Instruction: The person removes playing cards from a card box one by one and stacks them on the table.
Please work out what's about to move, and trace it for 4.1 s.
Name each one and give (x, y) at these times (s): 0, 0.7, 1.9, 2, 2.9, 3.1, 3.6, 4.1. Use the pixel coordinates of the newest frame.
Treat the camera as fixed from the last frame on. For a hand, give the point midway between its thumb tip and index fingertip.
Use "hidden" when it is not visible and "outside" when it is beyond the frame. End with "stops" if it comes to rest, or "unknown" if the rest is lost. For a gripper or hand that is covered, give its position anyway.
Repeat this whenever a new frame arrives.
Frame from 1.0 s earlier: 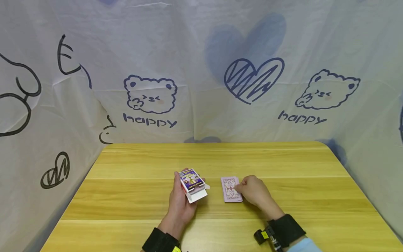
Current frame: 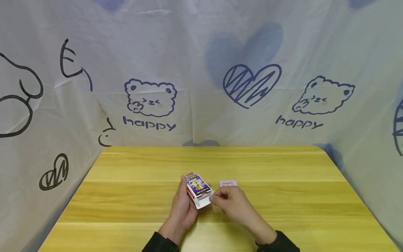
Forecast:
purple playing card box: (198, 187) (201, 187) (198, 185) (197, 184) (197, 188) (194, 188) stops
pink-backed playing card: hidden hidden (207, 204) (206, 205) (204, 213) (202, 214) (218, 189) (232, 185)
right hand: (210, 196) (210, 197) (210, 196) (210, 197) (208, 203) (208, 205) (222, 185) (236, 180)

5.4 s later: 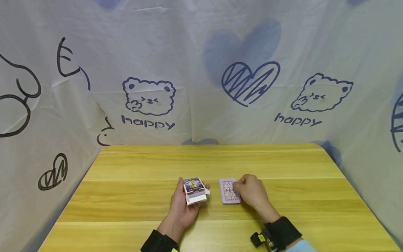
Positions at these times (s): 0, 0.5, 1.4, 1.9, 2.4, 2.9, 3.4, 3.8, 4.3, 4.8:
pink-backed playing card: hidden hidden (206, 199) (208, 202) (209, 206) (216, 201) (236, 179) (235, 183) (231, 187) (230, 189)
right hand: (233, 183) (212, 193) (211, 194) (211, 193) (212, 194) (219, 189) (238, 173) (238, 178) (233, 184) (234, 185)

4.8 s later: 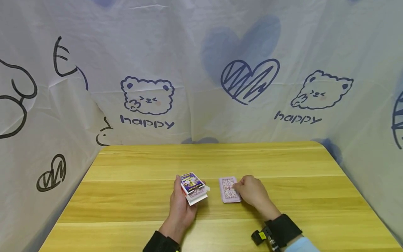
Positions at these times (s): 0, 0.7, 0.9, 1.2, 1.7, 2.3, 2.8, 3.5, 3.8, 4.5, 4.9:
purple playing card box: (192, 184) (198, 185) (200, 185) (201, 185) (201, 184) (201, 184) (199, 184) (194, 183) stops
pink-backed playing card: hidden hidden hidden (207, 196) (207, 200) (209, 204) (210, 208) (217, 198) (232, 184) (230, 188) (230, 190)
right hand: (234, 185) (224, 181) (218, 187) (215, 191) (215, 191) (214, 190) (213, 193) (222, 185) (235, 176) (233, 183) (234, 185)

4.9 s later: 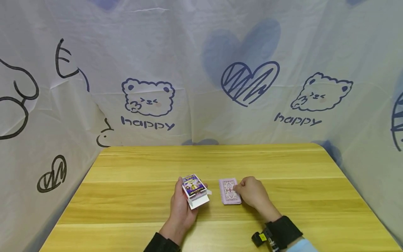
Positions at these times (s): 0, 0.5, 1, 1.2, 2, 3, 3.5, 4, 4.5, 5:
purple playing card box: (194, 187) (195, 187) (202, 187) (203, 186) (201, 185) (200, 185) (200, 186) (190, 187) (192, 187) (193, 188)
pink-backed playing card: hidden hidden hidden hidden hidden (209, 202) (211, 207) (216, 200) (231, 184) (230, 187)
right hand: (234, 187) (234, 183) (217, 186) (214, 192) (211, 193) (212, 194) (212, 197) (219, 192) (233, 180) (232, 184)

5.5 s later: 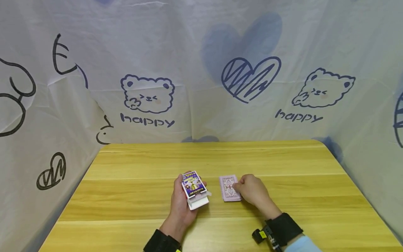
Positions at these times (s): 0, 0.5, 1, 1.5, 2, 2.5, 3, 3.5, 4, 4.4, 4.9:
purple playing card box: (194, 185) (196, 186) (199, 183) (201, 182) (205, 183) (203, 183) (200, 183) (197, 182) (192, 183) stops
pink-backed playing card: hidden hidden hidden hidden hidden (210, 199) (210, 201) (212, 204) (216, 198) (227, 184) (232, 183)
right hand: (234, 184) (229, 180) (211, 192) (210, 194) (212, 192) (212, 192) (212, 194) (214, 195) (220, 189) (230, 179) (235, 179)

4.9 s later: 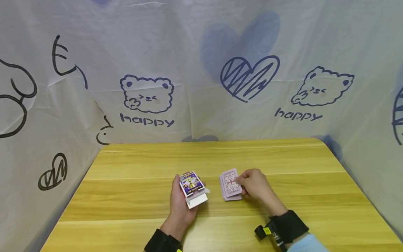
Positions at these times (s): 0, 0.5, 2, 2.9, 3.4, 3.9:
purple playing card box: (191, 185) (193, 185) (201, 183) (203, 184) (201, 183) (197, 182)
right hand: (234, 178) (235, 182) (211, 191) stops

